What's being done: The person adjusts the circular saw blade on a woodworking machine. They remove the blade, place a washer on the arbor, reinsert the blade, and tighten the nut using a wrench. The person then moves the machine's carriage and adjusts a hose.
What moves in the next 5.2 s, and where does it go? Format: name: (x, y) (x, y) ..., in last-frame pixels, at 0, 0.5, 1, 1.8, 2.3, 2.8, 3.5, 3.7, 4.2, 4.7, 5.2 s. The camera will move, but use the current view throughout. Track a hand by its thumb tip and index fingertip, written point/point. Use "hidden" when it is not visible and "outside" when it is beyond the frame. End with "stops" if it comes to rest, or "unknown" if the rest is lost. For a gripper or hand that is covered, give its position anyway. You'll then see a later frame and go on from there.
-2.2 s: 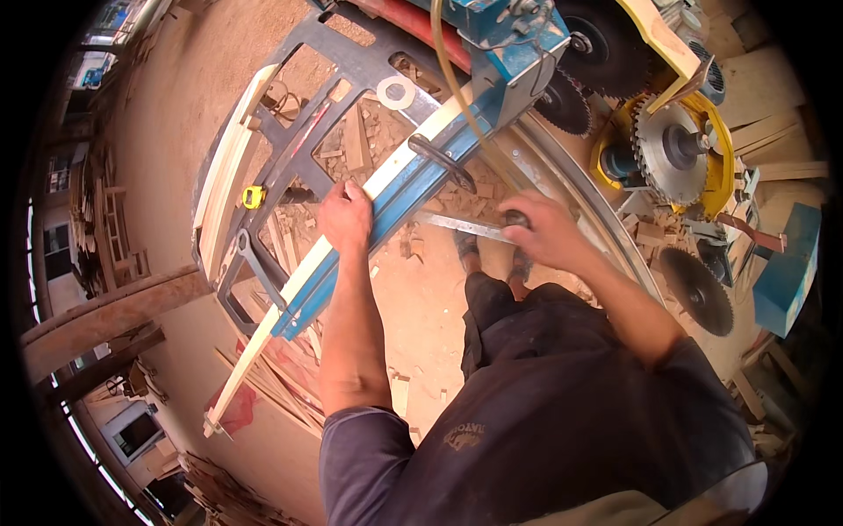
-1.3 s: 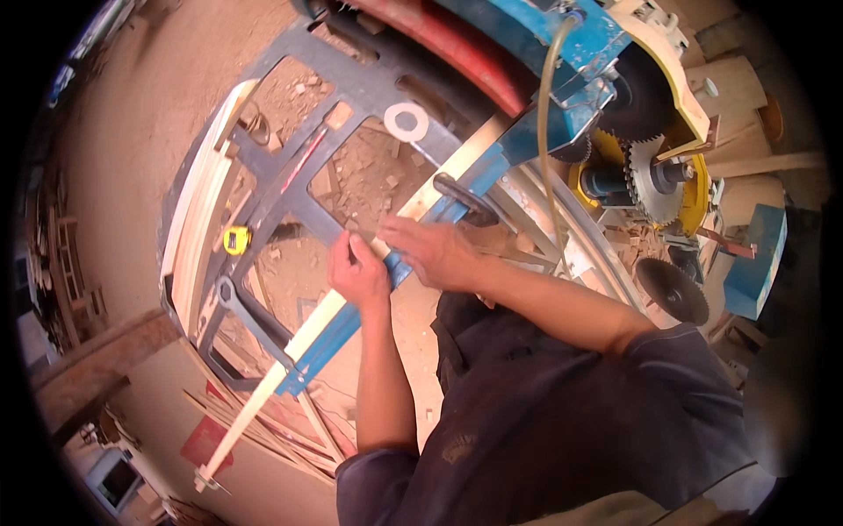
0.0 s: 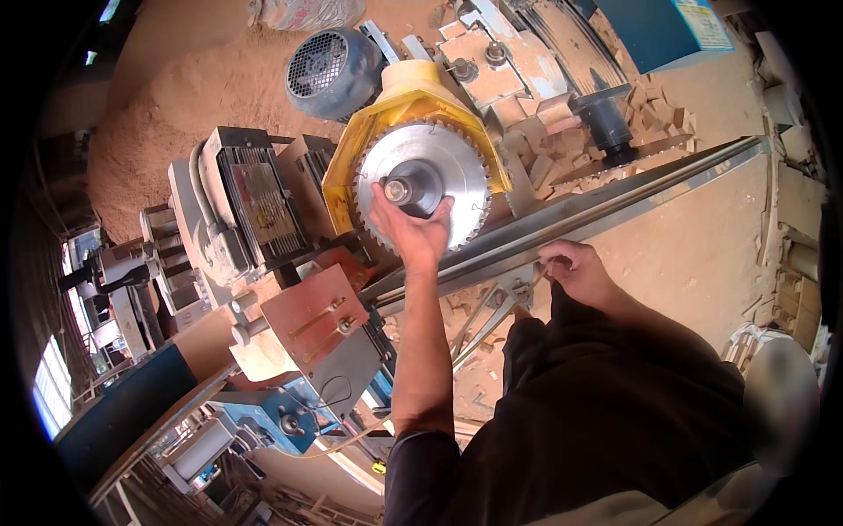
dark cylindrical spacer sleeve: (402, 191) (402, 188) (401, 191) (402, 189) (406, 185) (391, 244) (416, 479) (416, 477) (414, 480) (416, 468) (423, 491)
left hand: (448, 204)/(372, 185) (421, 196)/(339, 192) (435, 204)/(352, 181) (435, 204)/(347, 190) (425, 202)/(361, 170) (399, 285)/(327, 215) (428, 449)/(402, 453) (427, 448)/(403, 458) (422, 446)/(403, 456) (416, 452)/(401, 461) (441, 304)/(386, 298)
right hand: (551, 263)/(543, 257) (529, 263)/(520, 256) (523, 263)/(512, 254) (443, 214)/(438, 187) (450, 207)/(442, 178) (452, 201)/(442, 179) (573, 309)/(561, 301) (548, 359)/(536, 354) (551, 406)/(537, 396) (545, 372)/(533, 361) (545, 307)/(532, 298)

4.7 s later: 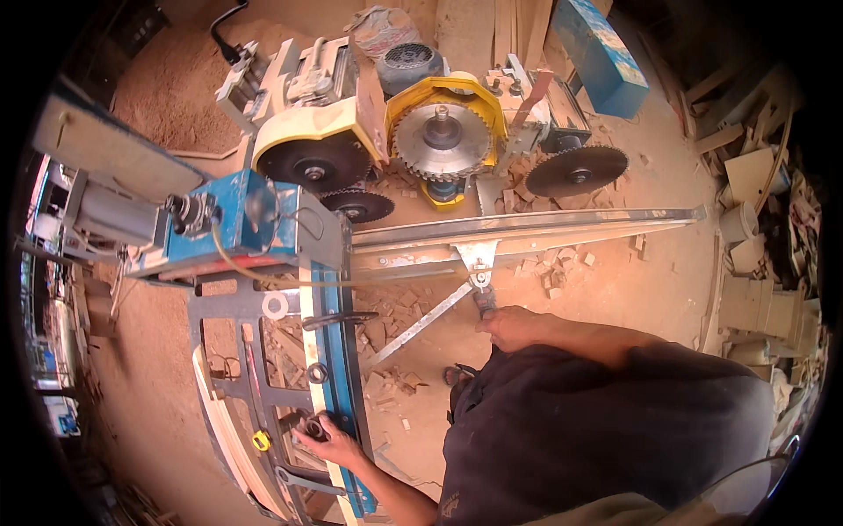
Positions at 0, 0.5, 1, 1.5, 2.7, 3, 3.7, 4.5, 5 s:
dark cylindrical spacer sleeve: (316, 427) (356, 366) hidden hidden hidden hidden hidden hidden hidden
round metal flange: (443, 131) (443, 131) (443, 132) (450, 116) (451, 120) (452, 119) (453, 116) (452, 115) (450, 122)
left hand: (320, 418)/(295, 429) (438, 194)/(398, 177) (453, 150)/(409, 117) (430, 85)/(377, 67) (449, 160)/(410, 124) (445, 168)/(420, 146) (443, 151)/(410, 123) (447, 151)/(421, 117) (446, 160)/(421, 138)
right hand: (495, 341)/(482, 332) (507, 263)/(496, 257) (546, 271)/(540, 262) (538, 271)/(530, 263) (455, 140)/(458, 125) (422, 108)/(421, 106) (453, 121)/(450, 113) (457, 129)/(455, 119) (416, 115)/(414, 115)

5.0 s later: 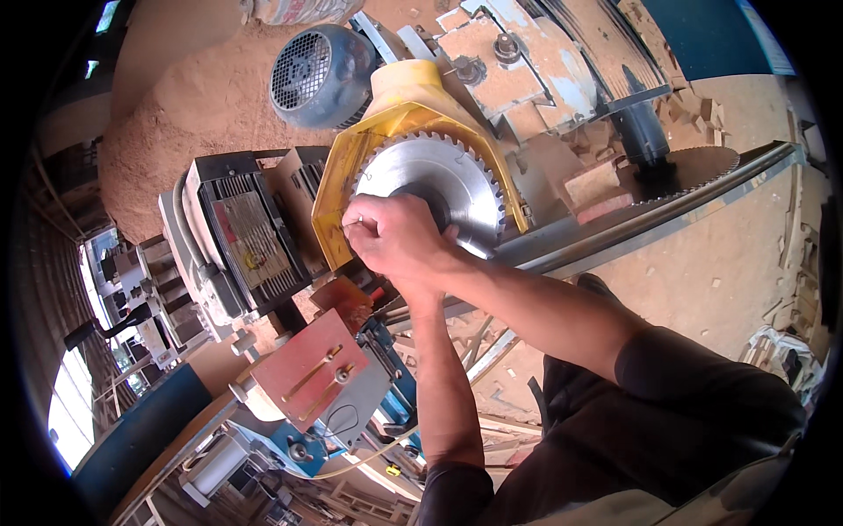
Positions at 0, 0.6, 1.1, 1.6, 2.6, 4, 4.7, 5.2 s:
round metal flange: (414, 213) (399, 216) (407, 224) (411, 220) (413, 220) (483, 390) (447, 491) (441, 487)
left hand: (442, 232)/(391, 212) (457, 222)/(381, 205) (445, 230)/(365, 213) (450, 227)/(364, 209) (452, 228)/(361, 214) (528, 382)/(451, 378) (457, 478)/(438, 500) (461, 482)/(446, 493)
right hand: (357, 231)/(355, 227) (353, 219)/(356, 215) (425, 198)/(416, 183) (446, 221)/(437, 178) (458, 236)/(448, 197) (536, 341)/(519, 338) (518, 388)/(509, 382) (504, 369)/(499, 350)

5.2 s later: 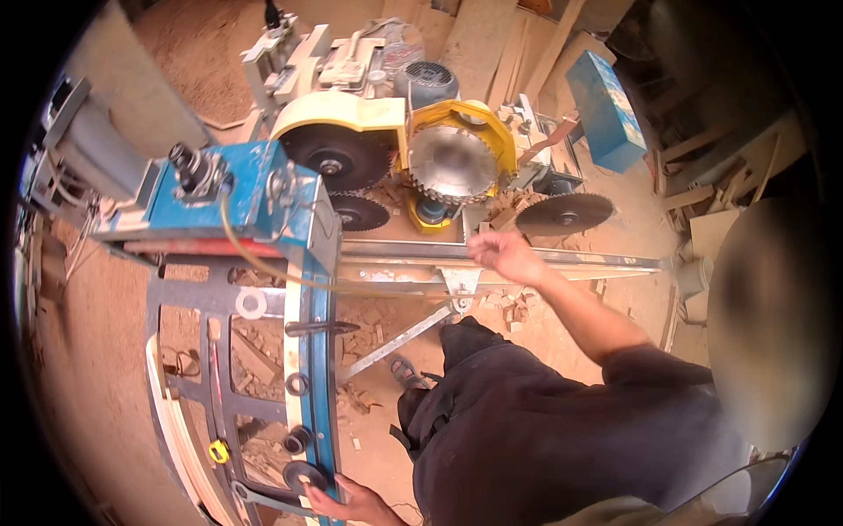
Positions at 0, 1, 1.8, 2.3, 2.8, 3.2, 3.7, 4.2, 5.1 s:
silver circular saw blade: (452, 163) (440, 183) (442, 178) (440, 180) (443, 171) (446, 159) (472, 224) (452, 329) (427, 465)
left hand: (335, 477)/(309, 487) (417, 203)/(401, 206) (413, 200)/(420, 198) (412, 207)/(417, 206) (415, 198)/(421, 195) (434, 171)/(424, 166) (466, 247)/(448, 236) (443, 380)/(434, 369) (457, 497)/(435, 496)
right hand: (475, 255)/(470, 247) (460, 145)/(457, 146) (455, 140)/(451, 134) (456, 139)/(450, 132) (458, 130)/(451, 123) (463, 117)/(456, 110) (500, 151)/(488, 144) (481, 246)/(465, 234) (263, 310)/(255, 302)

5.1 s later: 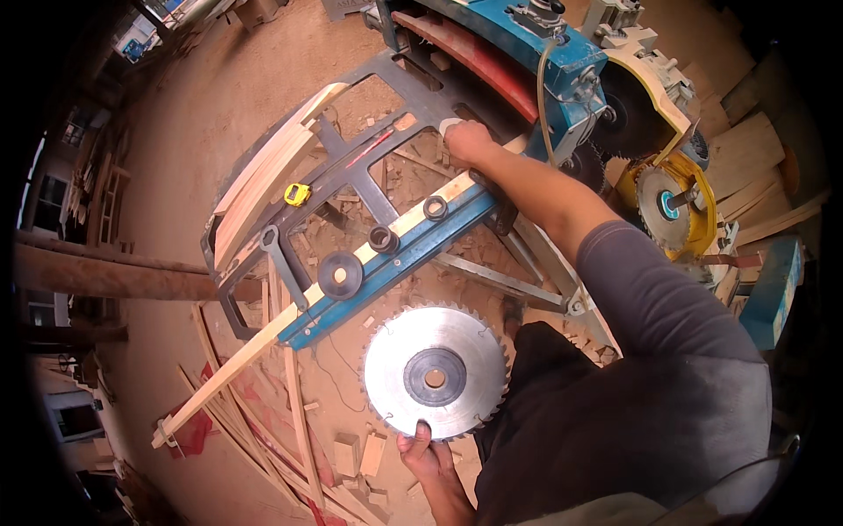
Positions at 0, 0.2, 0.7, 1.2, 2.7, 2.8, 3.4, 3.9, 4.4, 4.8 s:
silver circular saw blade: (435, 376) (444, 365) (447, 363) (466, 329) (678, 197) (678, 196) (671, 199) stops
thin blue and white washer: (449, 128) (445, 137) (446, 129) (584, 221) hidden hidden hidden hidden hidden hidden
left hand: (424, 424)/(407, 405) (434, 414)/(417, 395) (430, 411)/(417, 395) (436, 373)/(425, 344) (659, 179)/(657, 173) (657, 181)/(655, 174) (647, 188)/(638, 178) (585, 250)/(560, 240) (470, 286)/(457, 267) (393, 321)/(382, 303)
right hand: (460, 150)/(457, 141) (458, 150)/(456, 142) (446, 145)/(447, 143) (603, 218)/(595, 225) (689, 237)/(691, 231) (688, 236)/(690, 231) (677, 237)/(681, 232) (650, 289)/(650, 280) (654, 263)/(650, 258) (678, 257)/(686, 233)

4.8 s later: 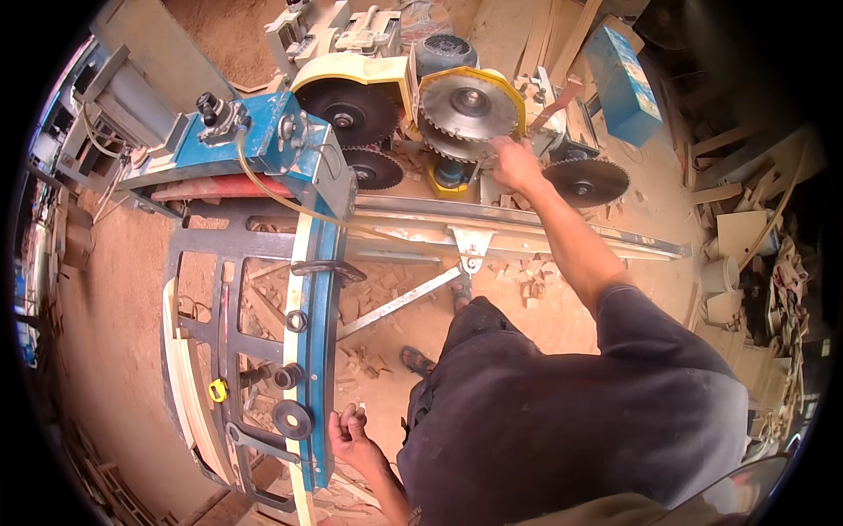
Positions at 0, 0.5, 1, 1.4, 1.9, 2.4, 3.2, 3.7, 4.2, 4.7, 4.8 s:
dark cylindrical spacer sleeve: (288, 376) (288, 376) (288, 376) (290, 369) (406, 329) (517, 301) (545, 215) (530, 192) (524, 161) (474, 96) (470, 97)
round metal flange: (292, 419) (292, 419) (299, 408) (295, 407) (292, 410) (453, 135) (463, 107) (468, 113) (463, 123) stops
left hand: (351, 416)/(335, 410) (316, 419)/(317, 419) (321, 407)/(276, 403) (318, 408)/(271, 405) (282, 415)/(279, 391) (486, 141)/(438, 111) (479, 120)/(468, 77) (480, 123)/(473, 81) (466, 183)/(451, 160) (426, 275)/(410, 261) (424, 283)/(407, 271)
right hand: (504, 160)/(493, 135) (484, 319)/(486, 317) (426, 341)/(413, 336) (305, 381)/(282, 376) (405, 350)/(400, 332) (505, 311)/(509, 297) (535, 228)/(536, 214) (521, 207)/(523, 194) (511, 174)/(515, 158) (480, 104)/(469, 91) (476, 104)/(465, 91)

